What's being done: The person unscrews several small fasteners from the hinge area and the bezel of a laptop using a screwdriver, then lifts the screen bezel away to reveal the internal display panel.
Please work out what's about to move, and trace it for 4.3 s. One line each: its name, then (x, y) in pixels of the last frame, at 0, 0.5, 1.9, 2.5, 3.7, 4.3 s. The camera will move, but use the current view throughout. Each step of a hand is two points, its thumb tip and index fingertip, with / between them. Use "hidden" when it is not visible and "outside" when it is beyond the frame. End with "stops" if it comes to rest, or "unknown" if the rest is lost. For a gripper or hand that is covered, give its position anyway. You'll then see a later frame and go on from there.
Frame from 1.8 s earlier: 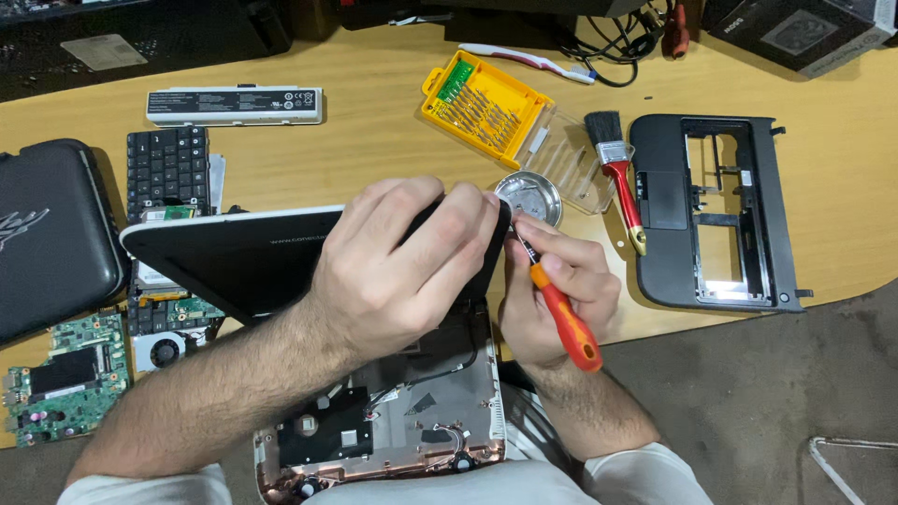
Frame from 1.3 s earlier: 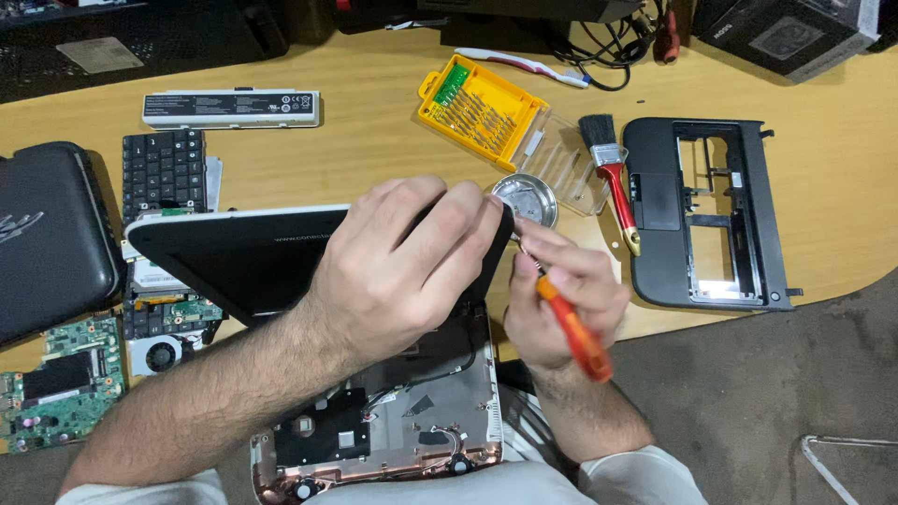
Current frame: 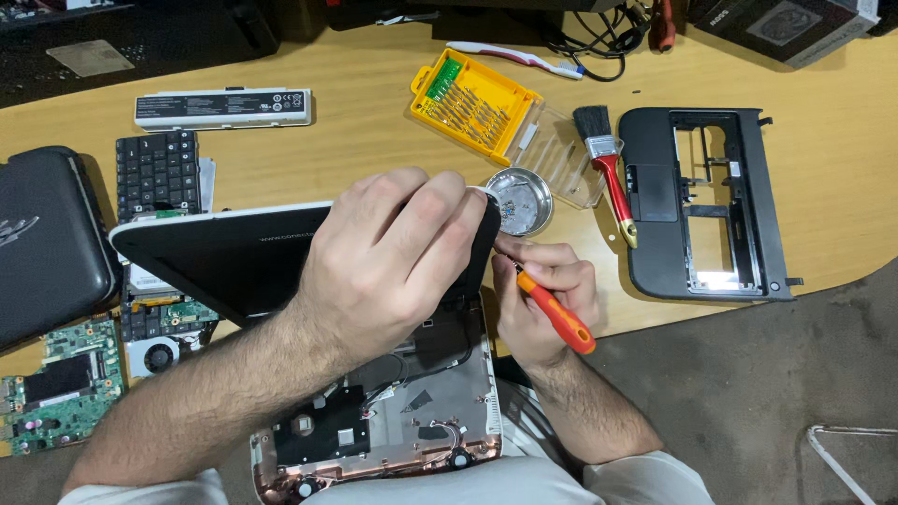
red and orange screwdriver: (544, 299) (538, 302) (551, 301) (565, 270) (556, 281) (531, 314)
right hand: (501, 252)/(533, 278) (491, 259)/(528, 279) (511, 259)/(542, 283) (514, 252)/(548, 259) (512, 257)/(540, 266) (489, 269)/(523, 289)

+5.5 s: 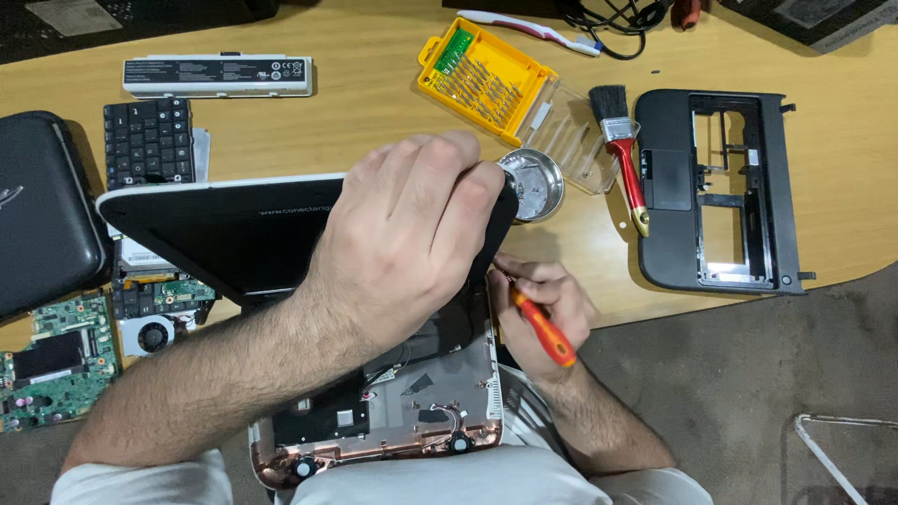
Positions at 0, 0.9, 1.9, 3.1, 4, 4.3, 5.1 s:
red and orange screwdriver: (535, 317) (539, 314) (490, 218) (474, 237) (449, 248) (436, 235) (335, 241)
black screen bezel: (306, 244) (300, 247) (316, 240) (319, 239) (330, 234) stops
opened white laptop: (365, 323) (360, 326) (312, 326) (320, 325) (325, 321) (321, 318) (334, 313)
left hand: (475, 173)/(482, 172) (477, 175)/(482, 176) (470, 246)/(505, 220) (463, 264)/(489, 233) (471, 279)/(491, 247) (480, 280)/(483, 232) (483, 277)/(530, 229)
right hand: (492, 272)/(519, 292) (492, 274)/(528, 295) (395, 230)/(445, 190) (411, 246)/(411, 230) (390, 241)/(403, 231) (377, 218)/(390, 217) (283, 243)/(271, 228)

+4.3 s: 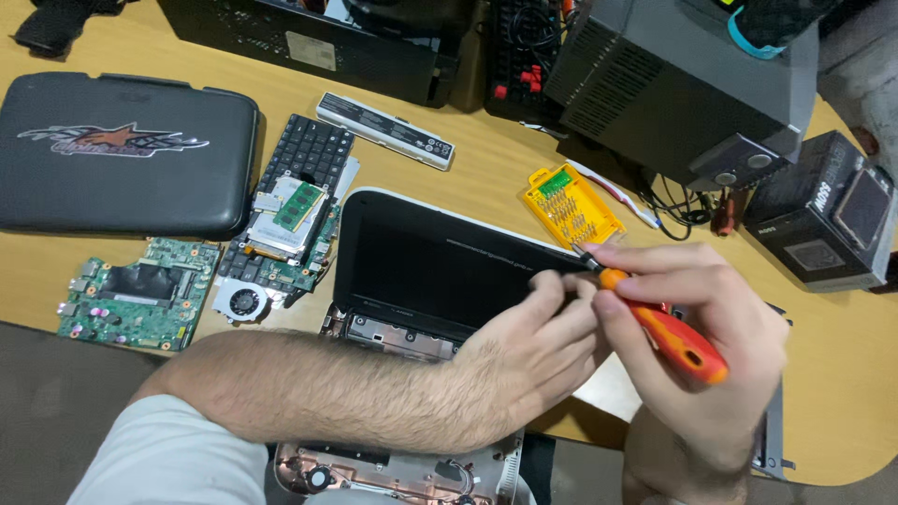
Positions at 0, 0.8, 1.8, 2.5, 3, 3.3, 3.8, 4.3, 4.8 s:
red and orange screwdriver: (650, 313) (573, 291) (575, 297) (499, 272) (503, 253) (537, 229) (561, 217) (553, 250) (490, 269)
black screen bezel: (460, 278) (447, 280) (444, 276) (433, 278) (435, 273) (416, 267) (388, 272) (430, 286) (429, 282)
opened white laptop: (424, 344) (419, 344) (416, 339) (406, 341) (408, 338) (391, 335) (356, 344) (397, 352) (398, 347)
left hand: (576, 361)/(583, 325) (566, 360)/(613, 337) (553, 333)/(596, 296) (521, 342)/(556, 326) (521, 347)/(558, 317) (522, 337)/(536, 311) (492, 263)/(497, 252) (525, 313)/(539, 288) (515, 338)/(549, 306)
right hand: (600, 288)/(620, 291) (524, 279)/(521, 266) (520, 286)/(530, 260) (452, 274)/(449, 247) (454, 256)/(454, 226) (499, 219)/(492, 199) (523, 204)/(523, 187) (507, 243)/(528, 212) (442, 263)/(445, 247)

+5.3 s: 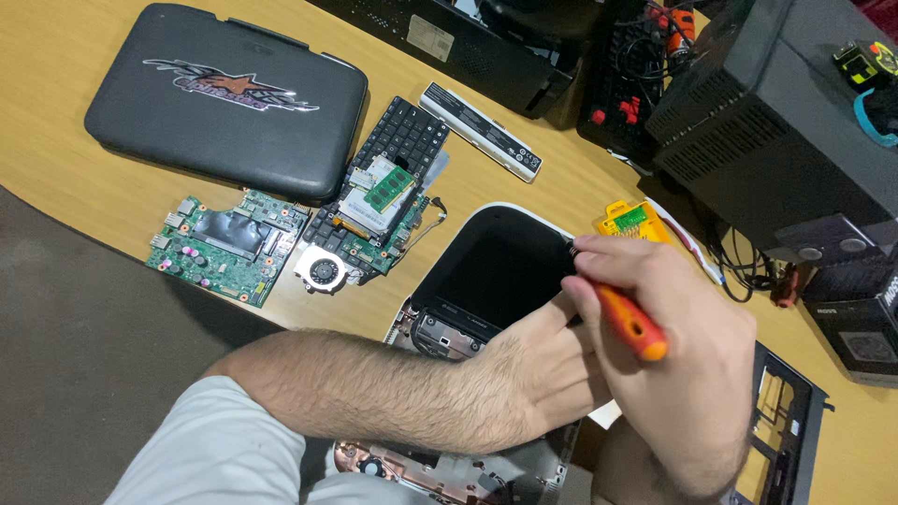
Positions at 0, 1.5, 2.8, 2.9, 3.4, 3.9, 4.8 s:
red and orange screwdriver: (617, 304) (597, 293) (698, 321) (693, 324) (682, 319) (678, 316) (672, 319)
black screen bezel: (516, 288) (516, 286) (558, 305) (554, 300) (548, 302) (549, 300) (532, 296)
opened white laptop: (474, 348) (477, 349) (493, 363) (491, 360) stops
left hand: (591, 372)/(606, 360) (591, 354)/(624, 344) (509, 248)/(529, 230) (485, 247)/(505, 226) (493, 248)/(482, 220) (481, 251)/(457, 232) (416, 252)/(428, 257)
right hand: (573, 283)/(578, 268) (555, 274)/(557, 253) (652, 296)/(664, 291) (643, 301)/(658, 293) (631, 295)/(647, 289) (629, 289)/(647, 285) (622, 292)/(639, 286)

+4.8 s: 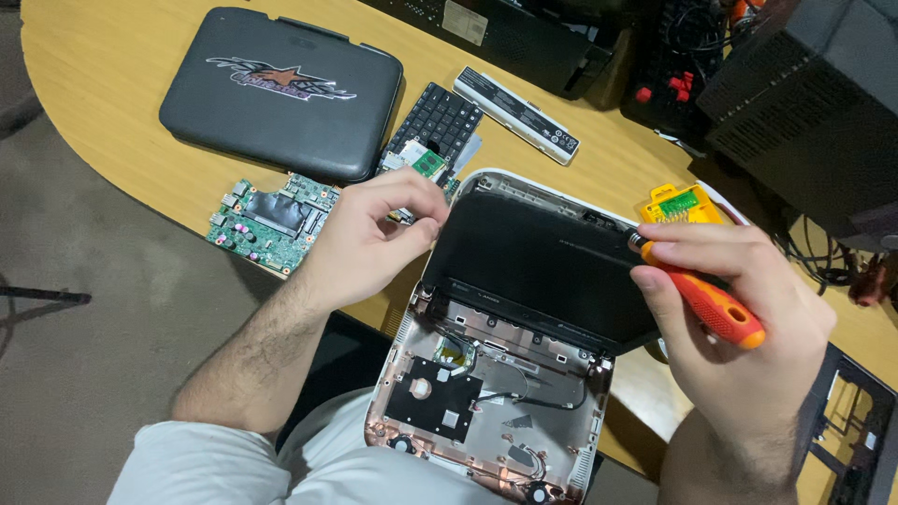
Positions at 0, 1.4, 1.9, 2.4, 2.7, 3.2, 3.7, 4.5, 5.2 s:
red and orange screwdriver: (692, 289) (687, 292) (680, 286) (753, 326) (734, 408) (684, 388) (720, 368) (701, 368) (672, 373)
black screen bezel: (550, 269) (546, 279) (546, 282) (551, 270) (545, 270) (536, 260) (557, 272) (538, 289) (540, 282)
left hand: (434, 224)/(445, 228) (417, 254)/(433, 253) (415, 276)/(425, 279) (434, 282)/(425, 273) (445, 294)/(427, 264) (443, 262)/(431, 248) (444, 254)/(432, 243) (440, 260)/(422, 248) (439, 262)/(422, 250)
right hand: (638, 261)/(657, 254) (633, 264)/(653, 260) (627, 258)/(645, 255) (700, 287)/(725, 282) (747, 406)/(753, 386) (658, 372)/(662, 349) (670, 337)/(737, 300) (663, 343)/(672, 338) (637, 346)/(650, 369)

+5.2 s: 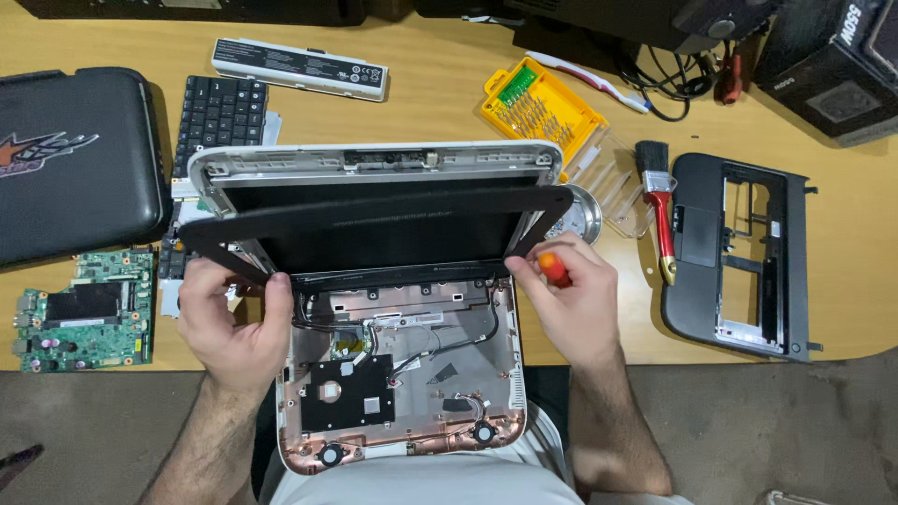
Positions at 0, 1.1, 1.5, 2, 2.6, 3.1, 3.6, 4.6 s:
red and orange screwdriver: (551, 267) (587, 293) (402, 279) (339, 270) (343, 264) (336, 263) (345, 273) (400, 262)
black screen bezel: (386, 241) (421, 220) (426, 219) (424, 216) (417, 217) stops
left hand: (275, 271)/(243, 270) (323, 293)/(303, 276) (325, 291)/(301, 275) (319, 290)/(300, 275) (313, 289)/(293, 283) stops
right hand: (511, 256)/(531, 272) (566, 294)/(551, 282) (383, 297)/(389, 240) (334, 287)/(361, 259) (333, 276)/(356, 242) (336, 276)/(332, 250) (343, 281)/(345, 261) (393, 272)/(397, 244)

